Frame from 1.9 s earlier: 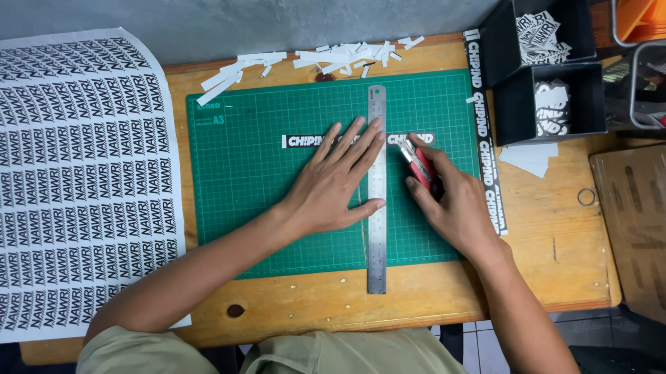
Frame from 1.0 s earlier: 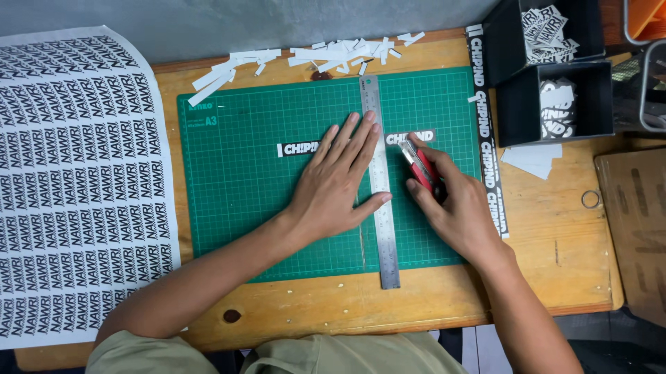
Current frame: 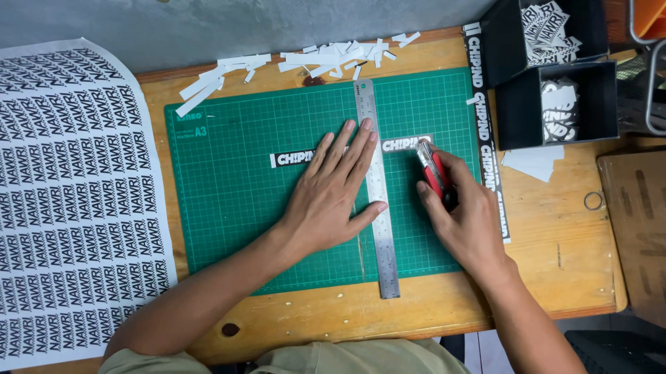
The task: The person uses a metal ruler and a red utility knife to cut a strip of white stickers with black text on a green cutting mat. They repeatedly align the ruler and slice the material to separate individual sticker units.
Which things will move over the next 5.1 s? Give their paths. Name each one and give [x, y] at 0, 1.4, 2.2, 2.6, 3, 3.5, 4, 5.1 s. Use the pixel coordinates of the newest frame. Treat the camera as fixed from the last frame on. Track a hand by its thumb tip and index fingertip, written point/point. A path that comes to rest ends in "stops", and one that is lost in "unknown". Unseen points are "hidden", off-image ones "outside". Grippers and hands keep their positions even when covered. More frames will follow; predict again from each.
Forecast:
red utility knife: [435, 172] [490, 162] [483, 164] [481, 164] [480, 164] [411, 174] [395, 169] [391, 175]
left hand: [387, 204]/[377, 135] [392, 209]/[378, 140] [391, 209]/[378, 142] [392, 209]/[379, 142] [393, 209]/[378, 142] [386, 211]/[375, 155] stops
right hand: [422, 186]/[433, 157] [470, 165]/[488, 146] [463, 168]/[478, 149] [461, 169]/[478, 153] [459, 168]/[475, 144] [413, 191]/[414, 148] [401, 189]/[394, 144] [400, 205]/[394, 158]

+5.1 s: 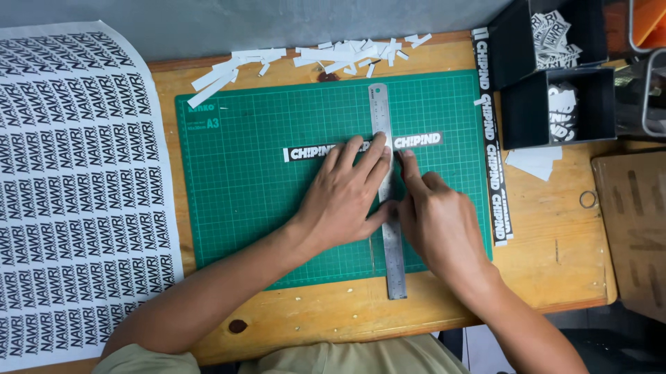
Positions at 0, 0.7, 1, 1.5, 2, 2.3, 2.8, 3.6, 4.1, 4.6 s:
red utility knife: [403, 171] [434, 162] [426, 167] [462, 162] [567, 155] [566, 156] [526, 192] [455, 174] [425, 176] [427, 176]
CHIPIND sticker strip: [362, 146] [338, 153] [338, 152] [334, 154] [358, 117] [358, 117] [351, 120] [380, 154] [396, 153] [392, 154]
single CHIPIND sticker: [418, 140] [419, 134] [419, 133] [462, 125] [573, 113] [570, 117] hidden hidden hidden hidden
left hand: [393, 204]/[386, 154] [391, 203]/[401, 147] [391, 203]/[402, 147] [390, 204]/[401, 138] [493, 193]/[554, 127] [477, 169]/[563, 114] [339, 163]/[363, 131] [363, 197]/[364, 156] [392, 203]/[391, 155] [393, 203]/[386, 150]
right hand: [411, 201]/[406, 155] [434, 177]/[429, 134] [424, 176]/[416, 140] [458, 172]/[460, 127] [560, 161]/[599, 112] [558, 166]/[597, 118] [530, 162]/[568, 111] [451, 183]/[474, 122] [419, 191]/[420, 165] [421, 187]/[419, 167]

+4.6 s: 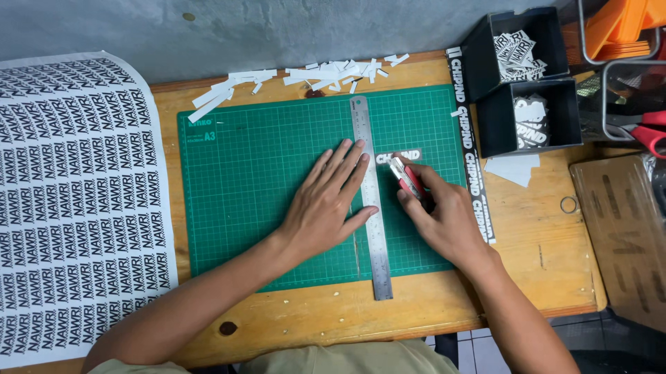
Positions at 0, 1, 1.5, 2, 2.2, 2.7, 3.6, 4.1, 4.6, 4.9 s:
red utility knife: [408, 181] [453, 161] [438, 166] [430, 173] [430, 172] [469, 166] [446, 167] stops
right hand: [402, 192]/[400, 173] [448, 170]/[451, 154] [434, 177]/[436, 162] [425, 185]/[428, 168] [425, 185]/[428, 167] [459, 166]/[460, 150] [437, 176]/[448, 160] stops

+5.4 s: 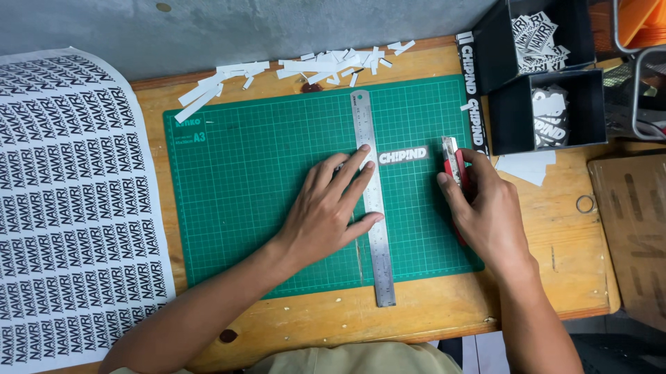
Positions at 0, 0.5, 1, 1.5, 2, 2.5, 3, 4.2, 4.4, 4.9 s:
red utility knife: [456, 169] [455, 171] [456, 168] [404, 180] [393, 178] [390, 190] [455, 231] [606, 183] [550, 190] [438, 180]
CHIPIND sticker strip: [377, 159] [377, 160] [376, 160] [375, 160] [374, 161] [347, 162] [343, 165] [370, 155] [375, 153] [345, 166]
single CHIPIND sticker: hidden hidden hidden hidden [406, 156] [406, 180] [398, 213] [552, 107] stops
left hand: [381, 212]/[372, 168] [381, 212]/[372, 167] [383, 214]/[373, 167] [381, 215]/[373, 168] [379, 217]/[374, 168] [379, 217]/[373, 171] [386, 230]/[394, 185] [493, 145]/[566, 94] [392, 157]/[419, 111] [381, 222]/[352, 159]
right hand: [444, 177]/[460, 156] [444, 179]/[460, 158] [447, 179]/[463, 149] [406, 201]/[408, 158] [399, 203]/[395, 158] [396, 223]/[393, 173] [457, 253]/[452, 214] [591, 200]/[613, 160] [542, 210]/[555, 168] [437, 200]/[433, 156]

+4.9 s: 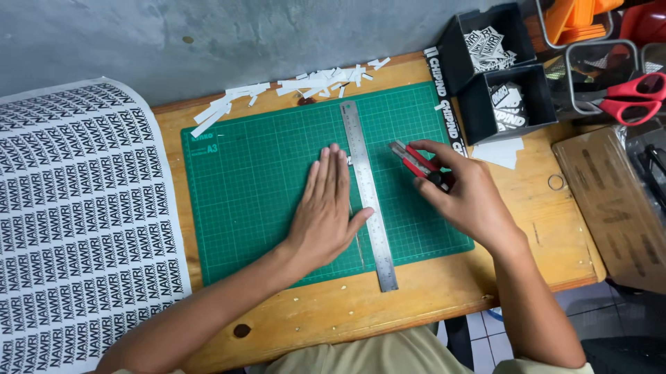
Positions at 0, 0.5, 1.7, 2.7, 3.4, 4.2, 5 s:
metal ruler: [367, 194] [369, 193] [354, 202] [350, 205] stops
red utility knife: [419, 165] [415, 158] [397, 169] [397, 170] [416, 149] [365, 179] [361, 189]
CHIPIND sticker strip: [338, 162] [349, 160] [367, 156] stops
left hand: [375, 209]/[344, 156] [382, 225]/[352, 164] [371, 234]/[349, 167] [364, 239]/[345, 170] [367, 232]/[346, 173] [361, 233]/[346, 174] [359, 234]/[346, 178]
right hand: [420, 183]/[413, 146] [415, 175]/[412, 140] [396, 185]/[391, 151] [396, 184]/[391, 151] [413, 164]/[415, 128] [367, 194]/[361, 158] [373, 212]/[361, 169]

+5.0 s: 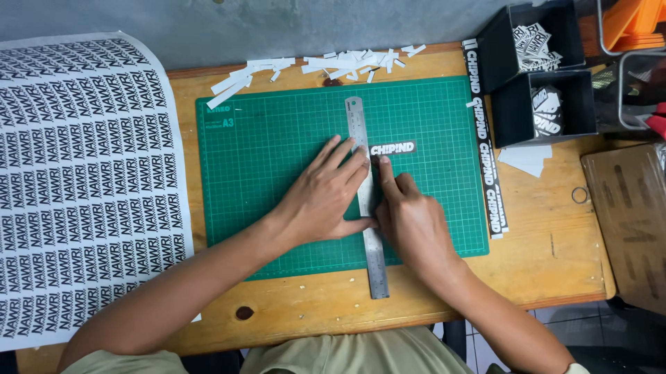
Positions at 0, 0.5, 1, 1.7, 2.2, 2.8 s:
red utility knife: [380, 180] [417, 182] [412, 174] [390, 174] [387, 178] [391, 171]
right hand: [390, 205]/[383, 159] [414, 198]/[416, 160] [414, 193]/[412, 155] [400, 194]/[390, 159] [402, 203]/[387, 164] [400, 188]/[390, 156]

